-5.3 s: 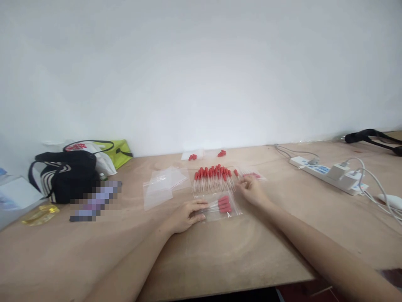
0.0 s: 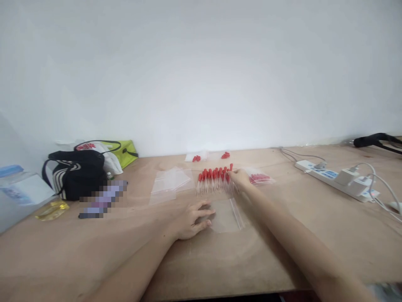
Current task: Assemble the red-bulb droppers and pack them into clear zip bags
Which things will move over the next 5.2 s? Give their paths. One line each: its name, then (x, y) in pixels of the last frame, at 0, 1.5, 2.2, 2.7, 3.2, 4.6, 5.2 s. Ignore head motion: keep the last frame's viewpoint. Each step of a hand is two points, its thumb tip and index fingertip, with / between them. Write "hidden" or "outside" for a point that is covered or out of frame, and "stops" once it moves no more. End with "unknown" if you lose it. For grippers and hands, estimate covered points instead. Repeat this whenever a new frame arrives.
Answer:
red-bulb dropper: (231, 174) (226, 212) (223, 213) (226, 215) stops
red-bulb dropper: hidden (237, 180) (237, 180) (235, 178) (251, 191) (223, 208) (223, 208)
right hand: (228, 172)/(229, 177) (231, 214)/(230, 214) (235, 206)/(234, 209) (234, 178)/(235, 178) (247, 189)/(255, 177) (236, 180)/(237, 177) (232, 177)/(232, 174)

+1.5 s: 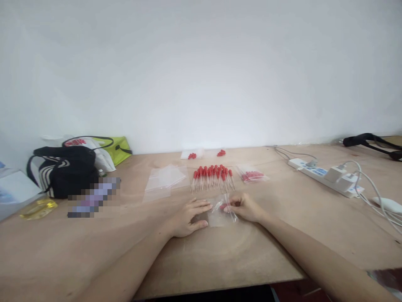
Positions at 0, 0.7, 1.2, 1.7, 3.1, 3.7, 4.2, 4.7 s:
red-bulb dropper: (232, 178) (232, 178) (230, 175) (245, 188) (218, 205) stops
red-bulb dropper: hidden hidden hidden hidden hidden (229, 173) (244, 186) (231, 199)
left hand: (208, 225)/(214, 208) (202, 222)/(208, 209) (203, 225)/(209, 212) (204, 225)/(211, 212) (205, 224)/(214, 213) (204, 222)/(212, 216) (204, 222)/(211, 213) (204, 222)/(212, 208)
right hand: (225, 211)/(224, 211) (229, 203)/(228, 206) (229, 175)/(230, 175) (241, 186)/(249, 174) (231, 178)/(232, 175) (227, 175)/(227, 171) (241, 183)/(245, 176) (231, 197)/(231, 197)

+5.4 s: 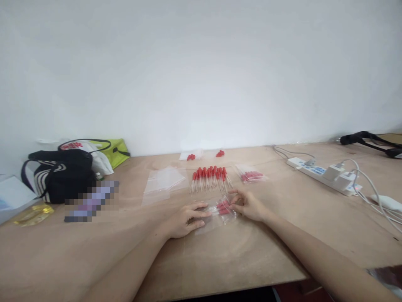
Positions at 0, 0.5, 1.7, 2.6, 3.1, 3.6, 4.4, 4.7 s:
red-bulb dropper: (229, 181) (229, 181) (244, 184) (230, 203) (219, 205) stops
right hand: (230, 206)/(228, 194) (233, 182)/(233, 182) (241, 186)/(247, 172) (231, 206)/(232, 201) (229, 206)/(227, 204) (230, 180)/(231, 177) (239, 193)/(250, 175) (238, 190)/(245, 181)

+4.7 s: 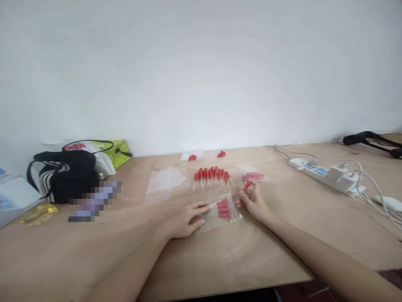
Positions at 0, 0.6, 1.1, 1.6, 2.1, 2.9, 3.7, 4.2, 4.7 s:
clear zip bag: (219, 213) (219, 212) (219, 211) (219, 211) (218, 211) (217, 211) (217, 213) (249, 170) (243, 177)
red-bulb dropper: (243, 191) (243, 193) (243, 194) (230, 199) (222, 203) hidden hidden hidden hidden
right hand: (239, 191)/(246, 182) (242, 192)/(248, 186) (240, 192)/(247, 194) (235, 196)/(237, 192) (229, 199)/(234, 199) (226, 202)/(232, 210) (221, 199)/(230, 201) (257, 161)/(259, 166) (256, 173)/(265, 168)

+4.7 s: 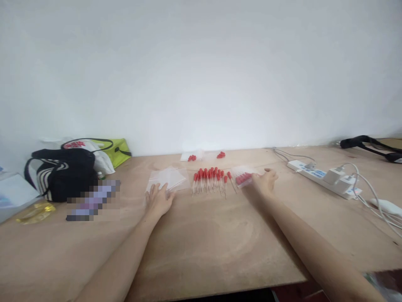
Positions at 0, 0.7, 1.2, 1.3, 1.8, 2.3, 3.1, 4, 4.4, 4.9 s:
clear zip bag: (158, 185) (157, 187) (213, 216) (215, 216) (215, 216) (216, 215) (215, 214) (218, 214) stops
red-bulb dropper: (232, 180) (226, 178) (245, 180) (248, 187) (247, 193) (245, 195) (218, 212) (221, 215) stops
red-bulb dropper: hidden hidden (226, 185) (226, 185) (226, 185) (226, 185) (226, 185) (231, 175) (246, 187) (230, 201)
left hand: (173, 192)/(167, 185) (166, 188)/(167, 185) (202, 229)/(209, 215) (205, 230)/(212, 215) unknown
right hand: (255, 175)/(264, 170) (225, 181)/(224, 179) (240, 184)/(249, 168) (242, 190)/(254, 174) (242, 191)/(252, 180) (240, 191)/(247, 183) (225, 211)/(226, 214) (229, 181)/(230, 173) (243, 187)/(249, 178) (230, 202)/(235, 200)

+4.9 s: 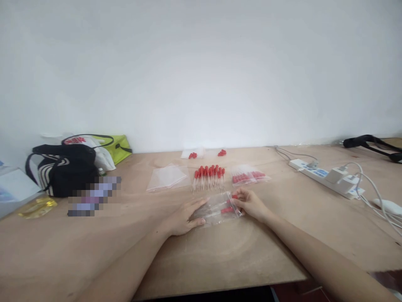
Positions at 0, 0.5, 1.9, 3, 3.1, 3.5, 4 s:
red-bulb dropper: (231, 199) (221, 208) (221, 208) hidden hidden hidden hidden
red-bulb dropper: hidden hidden (238, 192) (219, 206) (219, 206) (219, 206) hidden
red-bulb dropper: hidden hidden hidden (222, 174) (222, 174) (237, 172) (242, 187)
left hand: (205, 221)/(209, 199) (205, 222)/(211, 207) (206, 222)/(211, 205) (205, 223)/(212, 210) stops
right hand: (230, 200)/(236, 197) (232, 193)/(232, 196) (238, 188)/(241, 184) (224, 178)/(222, 178) (223, 179)/(221, 179) (235, 175)/(240, 165) (241, 184)/(243, 181)

